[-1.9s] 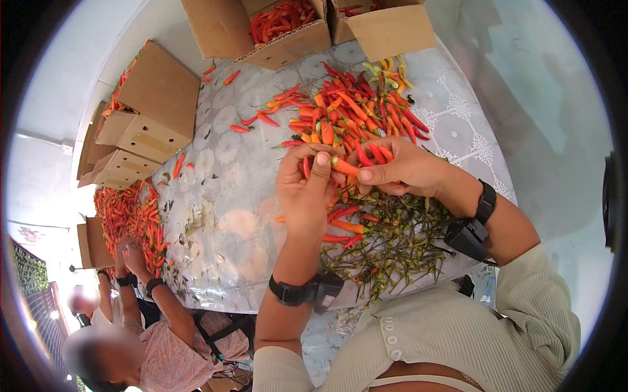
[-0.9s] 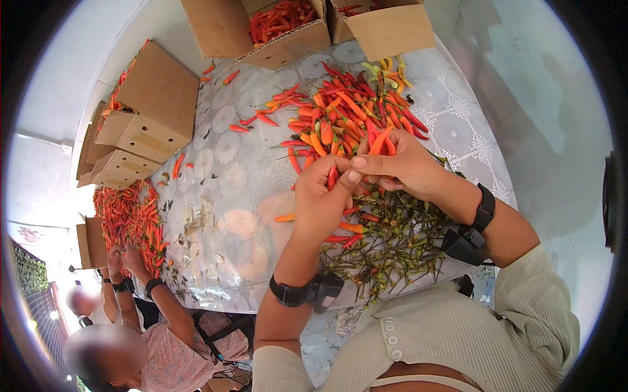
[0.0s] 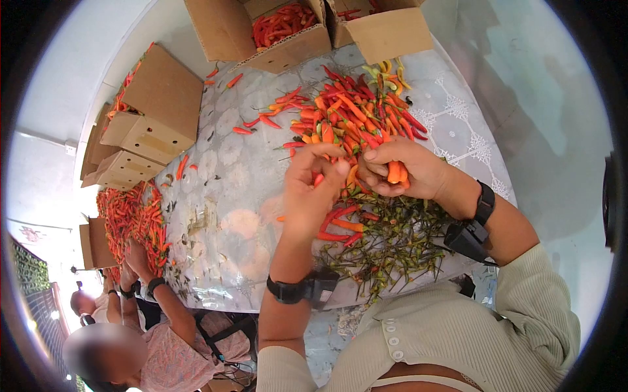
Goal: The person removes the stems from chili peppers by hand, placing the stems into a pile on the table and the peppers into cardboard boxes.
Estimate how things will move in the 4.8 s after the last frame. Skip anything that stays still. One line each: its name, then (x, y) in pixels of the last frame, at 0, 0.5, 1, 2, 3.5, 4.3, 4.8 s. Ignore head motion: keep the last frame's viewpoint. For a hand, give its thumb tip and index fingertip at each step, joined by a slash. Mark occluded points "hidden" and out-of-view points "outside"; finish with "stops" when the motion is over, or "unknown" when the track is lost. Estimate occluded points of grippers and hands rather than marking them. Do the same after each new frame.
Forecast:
bunch of orange and red chili peppers: (391, 162) (378, 155) (377, 155) (374, 150) (394, 137) (389, 148) (385, 139)
small bunch of red chili peppers: (318, 179) (327, 175) (330, 178) (322, 176) (304, 168) (320, 168) (333, 174)
left hand: (345, 164)/(340, 155) (340, 173)/(325, 158) (343, 176)/(326, 174) (347, 160)/(341, 152) (325, 160)/(320, 160) (336, 161)/(324, 157) (355, 163)/(347, 159)
right hand: (368, 151)/(384, 173) (356, 161)/(354, 165) (355, 163)/(358, 166) (354, 162)/(353, 162) (383, 125)/(374, 134) (362, 140)/(368, 150) (357, 151)/(362, 152)

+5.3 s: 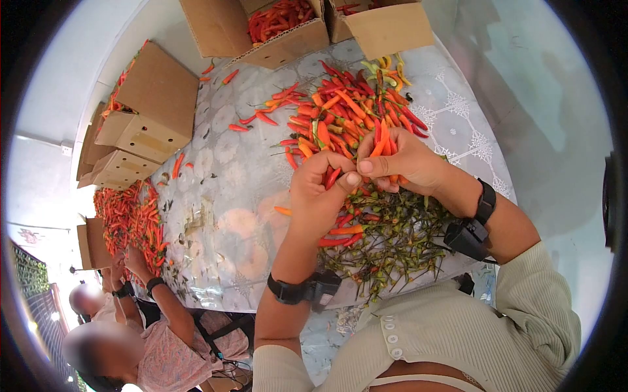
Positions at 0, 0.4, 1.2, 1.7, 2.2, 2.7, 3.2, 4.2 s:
bunch of orange and red chili peppers: (384, 143) (385, 156) (387, 153) (383, 141) (390, 132) (379, 145) (383, 141) (397, 150)
small bunch of red chili peppers: (332, 177) (336, 185) (329, 177) (335, 181) (297, 167) (313, 161) (324, 170) (319, 172)
left hand: (357, 173)/(350, 172) (362, 189)/(355, 190) (358, 179)/(352, 179) (355, 170)/(344, 175) (316, 150)/(299, 153) (326, 154)/(315, 154) (348, 159)/(343, 153) (347, 163)/(336, 155)
right hand: (361, 165)/(366, 165) (369, 177)/(371, 179) (365, 160)/(366, 167) (353, 157)/(365, 157) (363, 138)/(371, 146) (355, 151)/(353, 155) (353, 154)/(355, 150) (379, 126)/(375, 141)

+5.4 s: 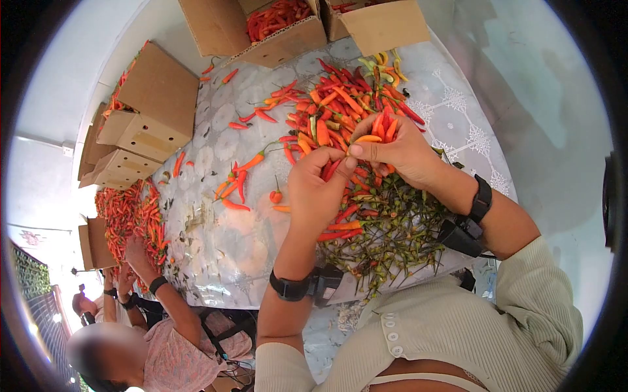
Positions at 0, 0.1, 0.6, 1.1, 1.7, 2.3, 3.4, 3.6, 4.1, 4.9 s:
bunch of orange and red chili peppers: (384, 128) (380, 132) (380, 139) (393, 114) (378, 141) (385, 134) (374, 152) (373, 151) (375, 154) outside
small bunch of red chili peppers: (330, 170) (331, 171) (336, 177) (320, 166) (326, 167) (327, 167) (328, 169) (328, 169) (314, 166) (293, 161)
yellow-orange chili pepper: (368, 139) (367, 142) (374, 141) (389, 113) hidden hidden hidden hidden hidden hidden
left hand: (352, 161)/(346, 163) (357, 161)/(350, 164) (363, 173)/(357, 174) (348, 160)/(333, 165) (349, 158)/(339, 160) (352, 156)/(346, 154) (342, 161)/(338, 167) (346, 164)/(340, 170) (345, 164)/(339, 171) (309, 144)/(308, 152)
right hand: (352, 147)/(358, 146) (351, 154)/(358, 151) (356, 151)/(361, 160) (368, 120)/(371, 124) (366, 164)/(376, 155) (359, 147)/(364, 146) (355, 179)/(358, 171) (356, 176)/(361, 173) (359, 178)/(362, 170) outside

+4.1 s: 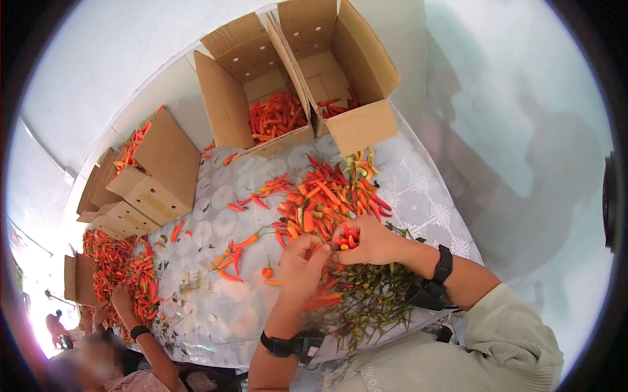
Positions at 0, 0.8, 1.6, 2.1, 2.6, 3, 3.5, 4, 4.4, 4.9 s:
bunch of orange and red chili peppers: (348, 238) (395, 65) (341, 191) (361, 216) (364, 213) (357, 232) (371, 204) (360, 232) stops
small bunch of red chili peppers: (302, 248) (285, 243) (311, 247) (305, 246) (311, 247) (313, 248) (312, 247) (313, 247) (309, 246) (303, 246)
left hand: (325, 246)/(321, 252) (299, 230)/(297, 237) (327, 238)/(324, 244) (319, 232)/(319, 237) (326, 235)/(323, 238) (328, 236)/(325, 240) (327, 235)/(325, 240) (328, 236)/(326, 241) (327, 236)/(324, 237) (317, 236)/(315, 231)
right hand: (336, 257)/(339, 250) (363, 56)/(372, 57) (335, 200)/(346, 188) (345, 210)/(341, 212) (352, 224)/(361, 214) (358, 238)/(358, 223) (354, 212)/(362, 204) (362, 240)/(363, 227) (341, 246)/(348, 241) (337, 251)/(342, 241)

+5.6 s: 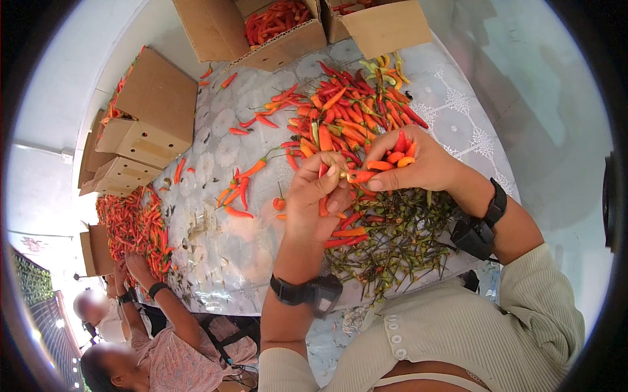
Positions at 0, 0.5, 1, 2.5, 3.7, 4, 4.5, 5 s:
bunch of orange and red chili peppers: (398, 154) (398, 148) (400, 141) (404, 139) (447, 93) (444, 88) (404, 87) (442, 115)
small bunch of red chili peppers: (323, 191) (289, 191) (325, 173) (340, 179) (322, 171) (324, 171) hidden hidden
red-orange chili pepper: (361, 176) (364, 169) (363, 163) (371, 161) hidden hidden hidden hidden
long red-orange chili pepper: hidden hidden hidden hidden (404, 87) (404, 87) (406, 93) (408, 102)
left hand: (333, 169)/(338, 167) (276, 152)/(288, 154) (344, 159)/(343, 162) (359, 169)/(364, 170) (334, 156)/(343, 167) (337, 157)/(345, 165) (347, 160)/(353, 170) (352, 163)/(355, 170)
right hand: (372, 187)/(368, 172) (372, 182)/(375, 164) (371, 176)/(375, 156) (376, 140)/(376, 144) (434, 75)/(432, 75) (425, 80)/(423, 79) (413, 96)/(411, 85) (419, 95)/(411, 99)

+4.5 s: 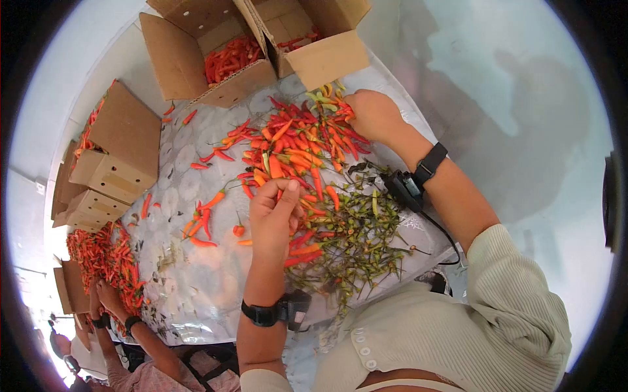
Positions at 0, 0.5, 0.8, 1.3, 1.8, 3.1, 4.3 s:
bunch of orange and red chili peppers: (344, 112) (370, 130) (372, 137) (519, 187) (516, 169) (316, 160) (324, 147)
small bunch of red chili peppers: hidden hidden hidden hidden hidden (265, 191) (278, 194)
long red-orange chili pepper: (342, 117) (340, 124) (343, 127) (506, 177) hidden hidden hidden
left hand: (292, 182)/(298, 191) (296, 183)/(301, 190) (294, 182)/(297, 184) (291, 181)/(297, 188) (290, 182)/(295, 185) (276, 177)/(277, 179) (295, 179)/(294, 180)
right hand: (353, 119)/(351, 109) (348, 116)/(342, 121) (352, 121)/(350, 130) (508, 175)/(508, 184) (512, 143)/(508, 151) (322, 165)/(315, 150) (295, 165)/(299, 164)

